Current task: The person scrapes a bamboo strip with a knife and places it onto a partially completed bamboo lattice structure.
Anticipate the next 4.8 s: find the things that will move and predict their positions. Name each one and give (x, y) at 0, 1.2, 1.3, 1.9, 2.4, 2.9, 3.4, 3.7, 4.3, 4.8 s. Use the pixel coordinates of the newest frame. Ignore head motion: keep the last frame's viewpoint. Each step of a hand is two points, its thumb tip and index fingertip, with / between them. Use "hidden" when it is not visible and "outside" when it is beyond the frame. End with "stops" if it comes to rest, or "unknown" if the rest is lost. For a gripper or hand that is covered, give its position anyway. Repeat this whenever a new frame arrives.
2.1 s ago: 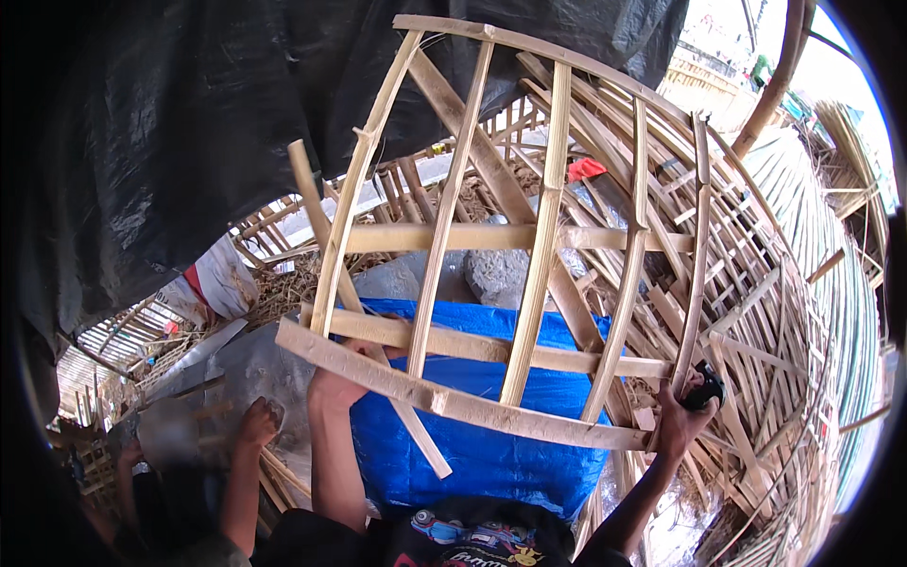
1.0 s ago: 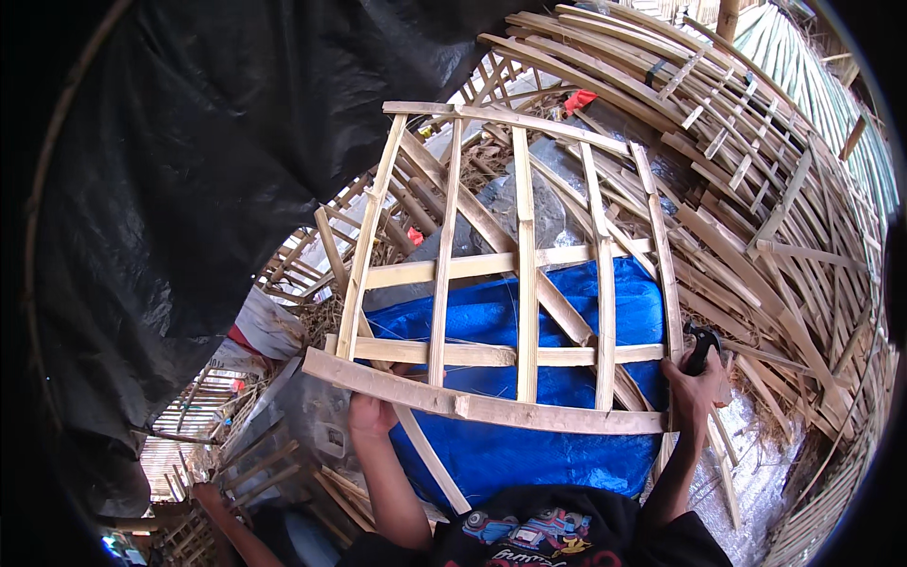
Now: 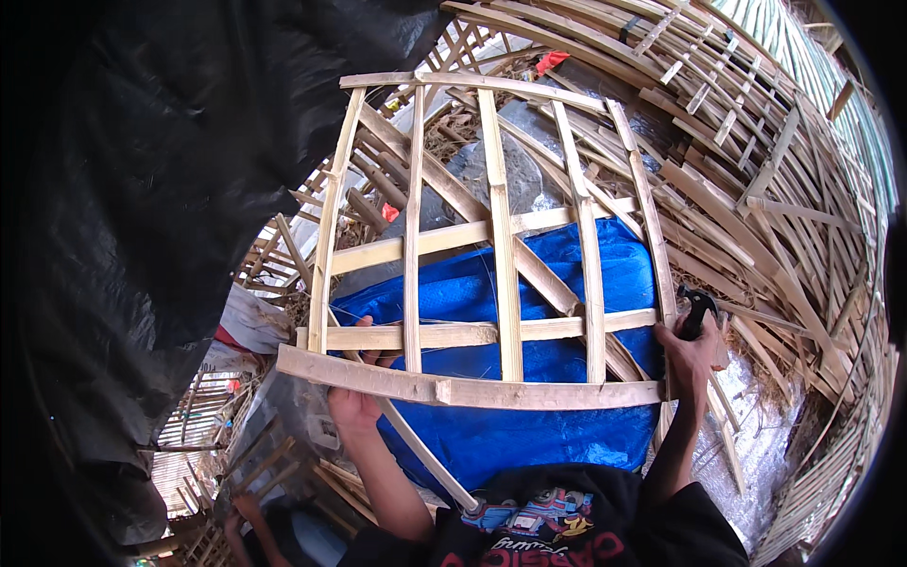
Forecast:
bamboo lattice panel: (496, 248) (488, 252) (489, 253) (491, 255) (487, 251) (480, 257) (484, 255) (495, 248) (424, 184) outside
black claw hammer: (693, 318) (691, 320) (690, 321) (689, 320) (692, 319) (695, 317) (697, 318) (691, 318) (701, 272) hidden
flat bamboo strip: (354, 369) (353, 376) (354, 373) (343, 358) (345, 362) (359, 364) (355, 353) (350, 363) (279, 364) hidden
left hand: (333, 359)/(365, 326) (333, 369)/(358, 328) (334, 371)/(355, 327) (327, 355)/(336, 327) (339, 353)/(350, 322) (345, 366)/(360, 334) (345, 368)/(361, 329) (339, 363)/(358, 324) (258, 372)/(258, 322) unknown
right hand: (658, 330)/(679, 330) (659, 329)/(680, 329) (659, 329)/(681, 329) (650, 331)/(675, 340) (657, 325)/(677, 334) (661, 330)/(682, 326) (662, 329)/(683, 325) (656, 328)/(678, 330) (650, 274)/(680, 279) (442, 154)/(460, 166)

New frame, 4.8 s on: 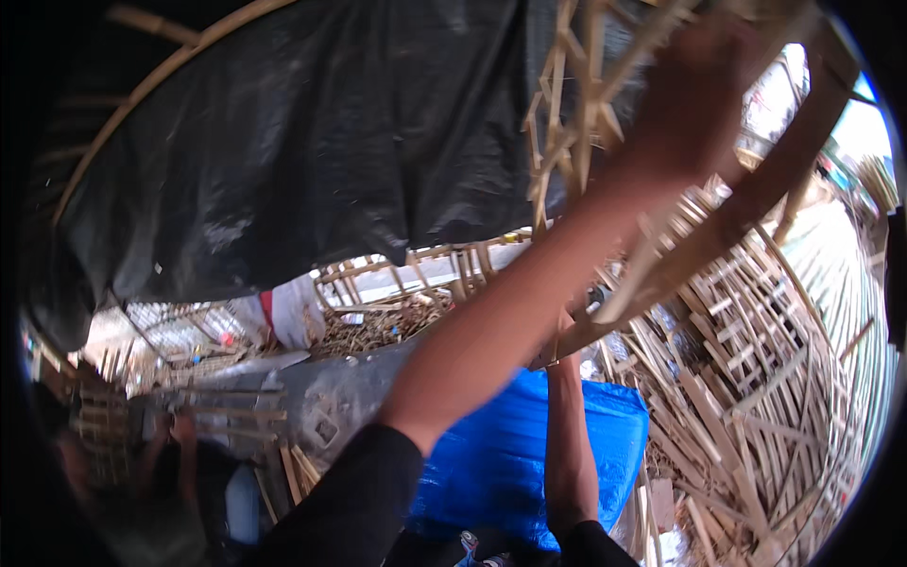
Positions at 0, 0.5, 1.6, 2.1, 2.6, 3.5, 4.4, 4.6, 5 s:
bamboo lattice panel: (609, 170) (592, 303) (571, 396) (571, 396) (571, 396) (562, 396) (558, 388) stops
black claw hammer: hidden hidden (521, 531) (621, 522) (637, 474) (653, 557) outside outside (624, 563)
flat bamboo strip: (666, 213) (718, 299) (565, 335) (546, 348) (594, 379) (630, 434) (655, 465) (692, 457) (581, 443)
left hand: (731, 72)/(731, 57) (766, 346)/(759, 351) (601, 316)/(592, 327) (550, 307)/(556, 312) (563, 351)/(559, 353) (547, 328)/(521, 328) (525, 298)/(508, 314) (530, 296)/(511, 313) (528, 295)/(511, 306)
right hand: (554, 297)/(559, 310) (459, 360)/(449, 364) (502, 530)/(498, 541) (588, 533)/(588, 539) (604, 472)/(617, 483) (625, 564)/(646, 552) outside outside outside/(620, 565)

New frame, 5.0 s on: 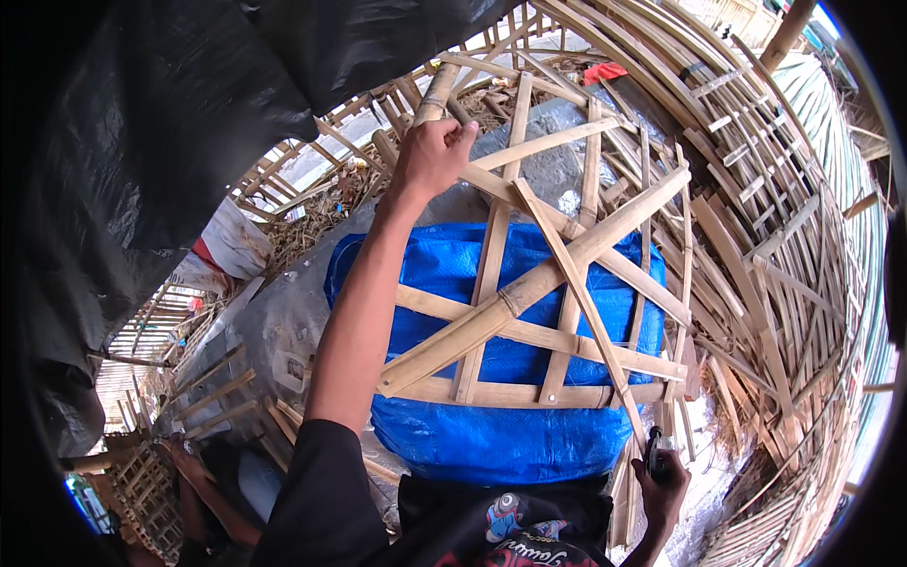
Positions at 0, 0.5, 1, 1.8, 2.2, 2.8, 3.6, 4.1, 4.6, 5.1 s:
bamboo lattice panel: (550, 252) (553, 247) (535, 253) (544, 262) (548, 253) (541, 261) (554, 254) (573, 252) (749, 205) (840, 247)
black claw hammer: (656, 456) (659, 315) (656, 298) (695, 404) (676, 384) (649, 389) (682, 413) (703, 436) (667, 422) (638, 431)
flat bamboo strip: (587, 305) (569, 182) (590, 160) (656, 223) (659, 248) (641, 242) (717, 273) (759, 340) (720, 313) (638, 352)
left hand: (475, 124)/(457, 145) (468, 117)/(458, 124) (445, 102)/(441, 118) (502, 345)/(483, 282) (516, 316)/(480, 266) (512, 318)/(480, 280) (495, 338)/(474, 284) (467, 317)/(448, 293) (694, 254)/(720, 227) (830, 229)/(836, 204)
right hand: (636, 465)/(652, 459) (642, 326)/(661, 316) (641, 304)/(655, 293) (675, 401)/(692, 396) (660, 387)/(673, 380) (646, 393)/(656, 386) (670, 401)/(666, 399) (704, 421)/(698, 420) (660, 403)/(660, 407) (621, 427)/(627, 429)

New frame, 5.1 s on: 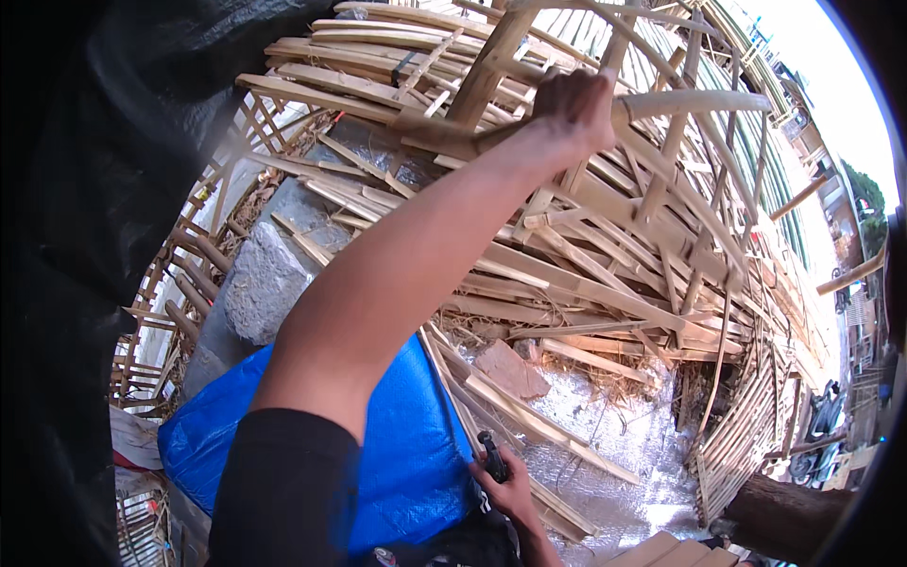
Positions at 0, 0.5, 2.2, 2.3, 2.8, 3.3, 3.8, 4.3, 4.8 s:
bamboo lattice panel: (645, 135) (575, 156) stops
black claw hammer: (493, 459) (491, 447) (574, 436) (578, 440) (574, 433) (544, 431) (532, 443) (508, 425) (437, 401)
flat bamboo strip: (446, 390) (429, 337) (254, 317) (251, 313) (245, 283) (236, 290) (216, 309) (229, 312) (218, 316)
bamboo strip with frayed tip: hidden hidden (485, 348) (495, 283) (465, 263) (428, 184) (385, 215) (364, 211) (303, 206)
left hand: (600, 132)/(595, 99) (460, 205)/(458, 186) (250, 325)/(255, 310) (254, 328)/(258, 309) (261, 333)/(264, 311) (240, 335)/(251, 321) (210, 323)/(239, 372) (221, 324)/(246, 377) (204, 315)/(239, 327)
right hand: (470, 466)/(481, 463) (467, 451)/(477, 448) (552, 419)/(556, 418) (566, 416)/(566, 416) (567, 407)/(579, 387) (551, 399)/(552, 391) (527, 411)/(524, 409) (503, 390)/(502, 387) (431, 348)/(436, 336)

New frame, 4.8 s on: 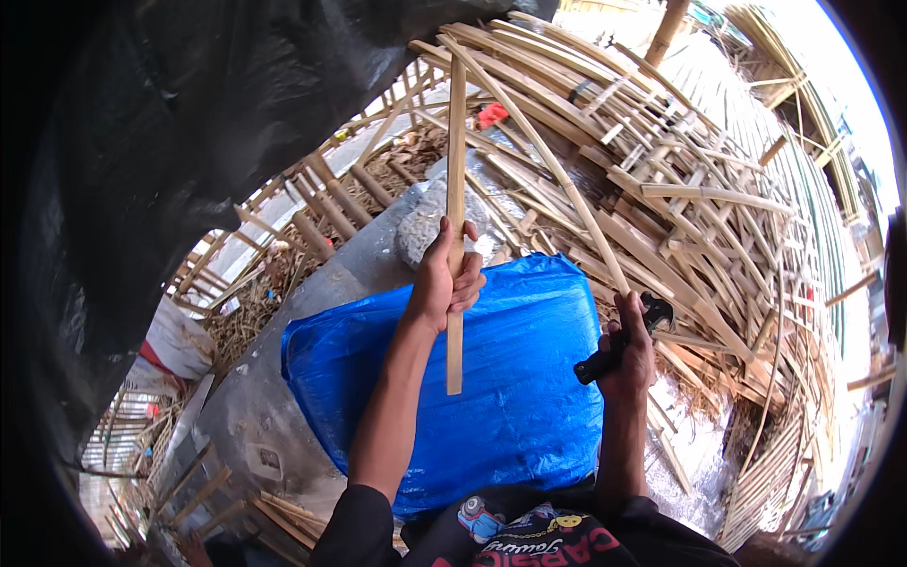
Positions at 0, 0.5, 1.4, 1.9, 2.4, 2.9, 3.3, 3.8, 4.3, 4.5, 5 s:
black claw hammer: (621, 346) (521, 372) (514, 371) (508, 367) (507, 365) (509, 366) (528, 375) (651, 403) (669, 396) (671, 389) (655, 400)
flat bamboo strip: (455, 224) (421, 218) (419, 211) (417, 222) (422, 225) (420, 239) (412, 252) (411, 273) (419, 269) stops
bamboo strip with frayed tip: (556, 167) (455, 188) (461, 196) (451, 212) (438, 206) (421, 212) (427, 236) (422, 246) (427, 243) (425, 242) (420, 239)
pale thin bamboo strip: hidden hidden hidden hidden hidden hidden hidden (624, 351) (649, 290) (645, 291) (666, 301)
left hand: (438, 218)/(475, 241) (415, 210)/(448, 231) (441, 213)/(456, 223) (456, 227)/(453, 222) (441, 226)/(451, 219) (439, 223)/(449, 220) (419, 219)/(435, 221) (422, 224)/(437, 226) (430, 229)/(438, 231) (430, 228)/(437, 228) (426, 223)/(431, 219)
right hand: (637, 298)/(629, 295) (510, 340)/(505, 334) (496, 348)/(491, 344) (478, 352)/(480, 351) (474, 355)/(482, 358) (490, 345)/(486, 356) (507, 355)/(502, 365) (638, 409)/(650, 405) (652, 388)/(660, 388) (654, 386)/(662, 382) (634, 404)/(649, 398)

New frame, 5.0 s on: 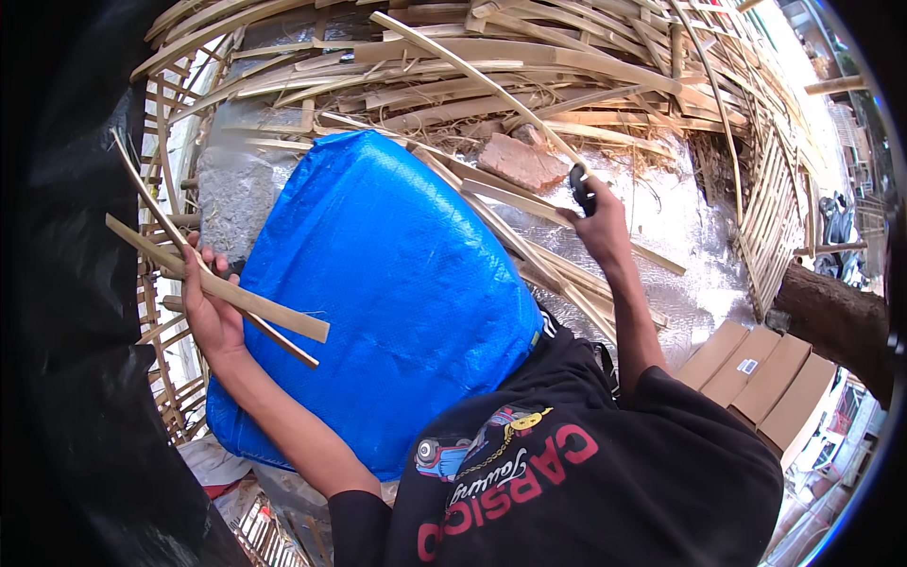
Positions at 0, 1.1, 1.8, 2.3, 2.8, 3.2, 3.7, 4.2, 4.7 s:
black claw hammer: (584, 193) (606, 223) (610, 230) (630, 200) (596, 235) (560, 257) (578, 235) (597, 229) (607, 161)
flat bamboo strip: (213, 283) (217, 284) (220, 283) (218, 283) (217, 286) (218, 288) (221, 290) (236, 285) (227, 273)
bamboo strip with frayed tip: (198, 262) (203, 260) (206, 261) (205, 261) (207, 260) (206, 257) (208, 264) (228, 273) (230, 267)
long bamboo strip: hidden (539, 186) (582, 213) (585, 180) (570, 184) (561, 177) stops
dark brown bamboo strip: (489, 181) (489, 181) (489, 181) (489, 181) (489, 181) (489, 181) (495, 186) (524, 199) (571, 135)
left hand: (185, 252)/(195, 233) (189, 247)/(199, 229) (195, 246)/(205, 230) (194, 248)/(204, 233) (194, 247)/(205, 232) (197, 247)/(212, 232) (199, 246)/(212, 232) (207, 241)/(222, 228) (201, 242)/(220, 231)
right hand: (560, 211)/(576, 193) (581, 229)/(594, 233) (593, 217)/(598, 223) (603, 218)/(615, 212) (571, 252)/(588, 245) (552, 279)/(565, 253) (565, 252)/(579, 236) (587, 235)/(592, 229) (584, 134)/(578, 148)

